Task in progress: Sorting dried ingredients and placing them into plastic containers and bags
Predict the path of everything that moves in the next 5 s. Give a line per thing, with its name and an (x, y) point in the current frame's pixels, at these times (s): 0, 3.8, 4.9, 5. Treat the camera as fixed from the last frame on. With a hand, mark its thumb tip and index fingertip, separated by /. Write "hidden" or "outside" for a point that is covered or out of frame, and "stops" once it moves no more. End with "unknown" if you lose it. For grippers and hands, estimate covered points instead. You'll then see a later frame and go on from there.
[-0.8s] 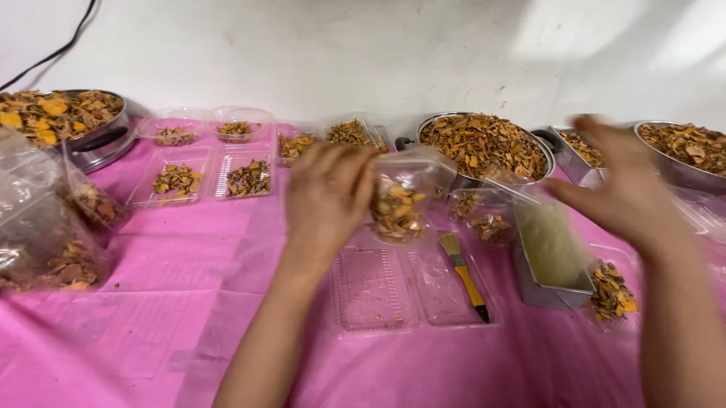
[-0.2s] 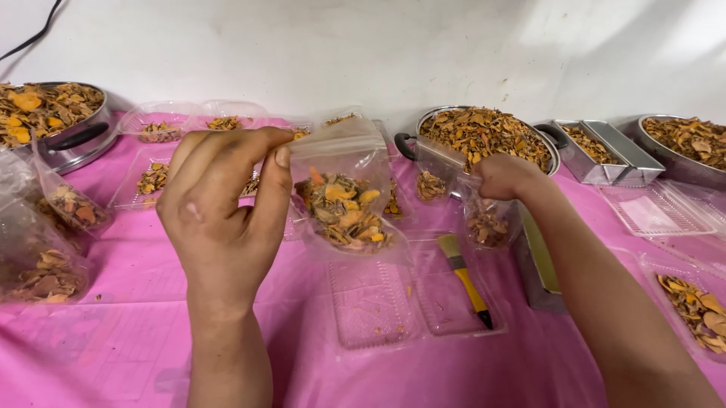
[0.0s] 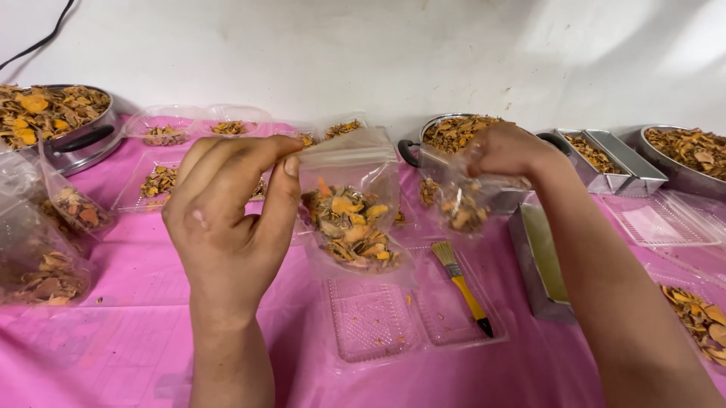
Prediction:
empty clear clamshell container: (408, 308) (408, 308) (404, 287) (403, 287)
left hand: (290, 154)/(297, 146) (281, 218)/(291, 204) (332, 262)/(316, 238) (334, 264)/(318, 241)
right hand: (476, 172)/(466, 169) outside (468, 266)/(477, 266) (453, 284)/(461, 269)

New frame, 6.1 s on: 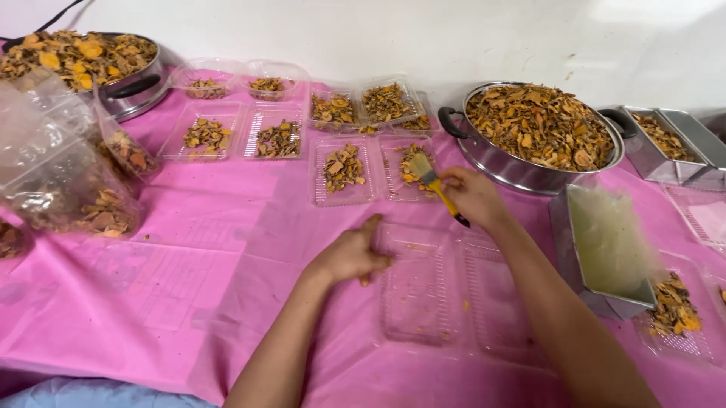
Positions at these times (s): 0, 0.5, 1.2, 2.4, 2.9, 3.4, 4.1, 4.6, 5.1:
yellow-handled brush: (437, 187) (348, 216) (320, 170) (382, 261) (382, 261) (382, 261) (382, 261) (382, 261) (430, 248)
empty clear clamshell container: (459, 292) (472, 301) (470, 297) hidden hidden (566, 243) (213, 255) (208, 257) (208, 257)
clear clamshell container with turmeric slices: (377, 169) (377, 169) (377, 169) (378, 174) (388, 211) (408, 241) (453, 241) (431, 236) (437, 235)
left hand: (391, 265)/(382, 222) (347, 197)/(347, 185) (334, 186)/(337, 162) (320, 199)/(309, 188) (299, 225)/(305, 203) (353, 235)/(339, 227) (388, 221)/(369, 214) (362, 214)/(351, 209) (362, 231)/(353, 208)
right hand: (442, 190)/(436, 178) (378, 238)/(362, 213) (510, 354)/(502, 305) unknown

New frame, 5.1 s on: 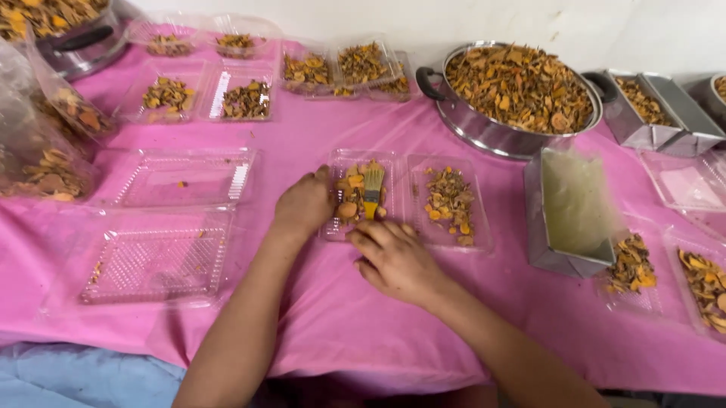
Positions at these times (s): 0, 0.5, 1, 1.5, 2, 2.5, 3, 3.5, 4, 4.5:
yellow-handled brush: (371, 202) (389, 190) (414, 195) (432, 182) (416, 205) (428, 220) (399, 220) (402, 223) (415, 224) (420, 214)
clear clamshell container with turmeric slices: (405, 199) (403, 224) stops
dried turmeric slice: hidden hidden (370, 191) (360, 173) (362, 170) hidden hidden hidden hidden hidden
dried turmeric slice: hidden hidden hidden hidden hidden hidden (345, 182) (345, 184) (357, 190) (367, 197)
left hand: (332, 197)/(324, 173) (348, 202)/(339, 192) (366, 193)/(371, 187) (356, 176)/(363, 177) (361, 169)/(369, 166) (340, 201)/(338, 203) (339, 185)/(341, 185) (339, 187)/(342, 188) (349, 191)/(350, 187) (365, 244)/(351, 237)
right hand: (357, 263)/(347, 235) (411, 223)/(409, 210) (452, 210)/(470, 206) (463, 197)/(476, 200) (471, 208)/(477, 206) (475, 196)/(482, 190) (423, 207)/(422, 202) (444, 197)/(431, 196) (481, 189)/(457, 189) (471, 190)/(471, 191)

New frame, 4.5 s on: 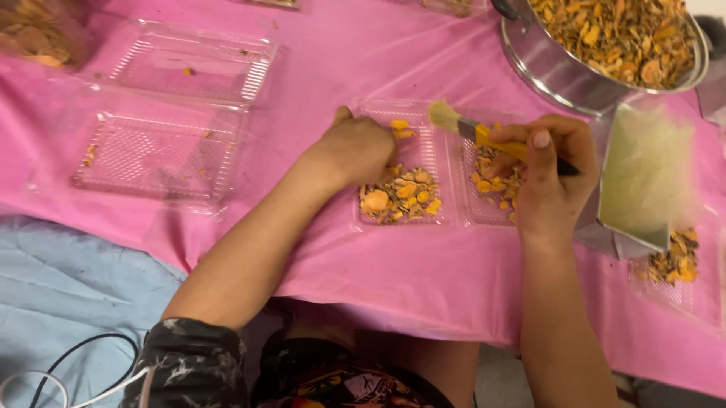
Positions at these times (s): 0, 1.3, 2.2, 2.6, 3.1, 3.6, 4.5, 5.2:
yellow-handled brush: (497, 139) (475, 152) (450, 167) (500, 149) (492, 145) (471, 168) (497, 143) (500, 163)
left hand: (387, 177)/(373, 166) (407, 100)/(414, 93) (398, 120)/(408, 117) (406, 108)/(416, 98) (391, 147)/(393, 130) (401, 111)/(410, 114) (389, 171)/(383, 166) (407, 117)/(416, 118)
right hand: (541, 129)/(535, 132) (546, 155)/(516, 150) (486, 167)/(464, 167) (564, 169)/(523, 161) (544, 151)/(520, 149) (522, 166)/(480, 169) (548, 154)/(526, 148) (579, 156)/(533, 156)

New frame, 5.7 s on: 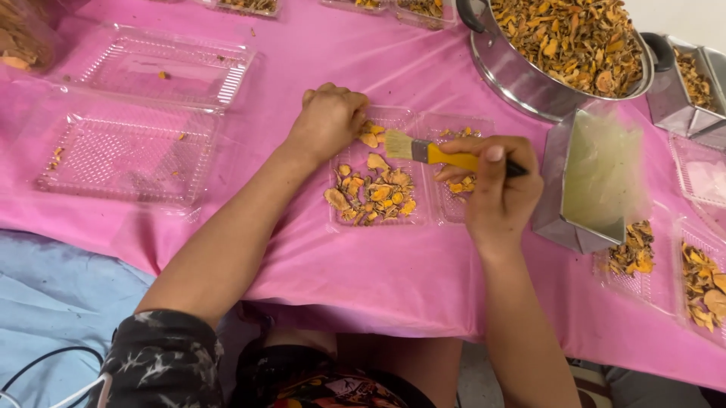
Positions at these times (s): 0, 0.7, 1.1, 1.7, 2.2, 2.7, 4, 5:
yellow-handled brush: (451, 156) (445, 139) (444, 162) (472, 146) (448, 163) (453, 166) (458, 168) (481, 157)
dried turmeric slice: hidden hidden hidden hidden (379, 129) (362, 103) hidden hidden
small dried turmeric scrap: hidden hidden hidden hidden hidden hidden (364, 80) (379, 98)
left hand: (360, 116)/(364, 108) (381, 105)/(389, 100) (382, 90)/(393, 87) (384, 171)/(385, 168) (377, 140)/(380, 140) (360, 123)/(360, 106) (388, 143)/(390, 137) (351, 80)/(355, 82)
right hand: (504, 150)/(479, 151) (501, 160)/(477, 151) (498, 150)/(468, 155) (531, 149)/(505, 150) (496, 164)/(472, 164) (497, 153)/(473, 159) (489, 150)/(469, 161) (507, 143)/(484, 153)

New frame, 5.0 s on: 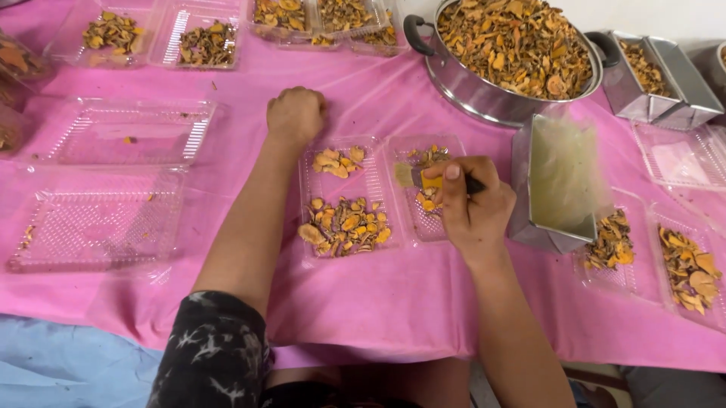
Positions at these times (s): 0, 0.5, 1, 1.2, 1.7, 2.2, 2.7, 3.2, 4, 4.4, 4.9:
yellow-handled brush: (436, 178) (420, 162) (412, 185) (414, 184) (427, 232) (421, 230) (426, 246) (466, 246) (456, 254) (464, 247) (410, 238)
dried turmeric slice: hidden hidden hidden hidden (365, 187) (361, 170) hidden hidden hidden hidden hidden
dried turmeric slice: hidden hidden hidden hidden hidden hidden hidden hidden hidden (366, 195) (344, 148)
left hand: (318, 111)/(322, 113) (348, 139)/(363, 129) (367, 189)/(365, 183) (359, 221)/(350, 213) (367, 176)/(376, 176) (364, 174)/(376, 175) (331, 147)/(334, 140) (355, 192)/(340, 197) (343, 171)/(348, 167) (359, 193)/(363, 199) (345, 144)/(354, 134)
right hand: (456, 163)/(439, 173) (467, 177)/(448, 169) (442, 175)/(426, 180) (441, 173)/(426, 181) (481, 250)/(461, 249) (476, 251)/(453, 245) (486, 253)/(461, 254) (530, 269)/(516, 263) (514, 274)/(498, 267) (520, 296)/(515, 278) (444, 248)/(429, 245)

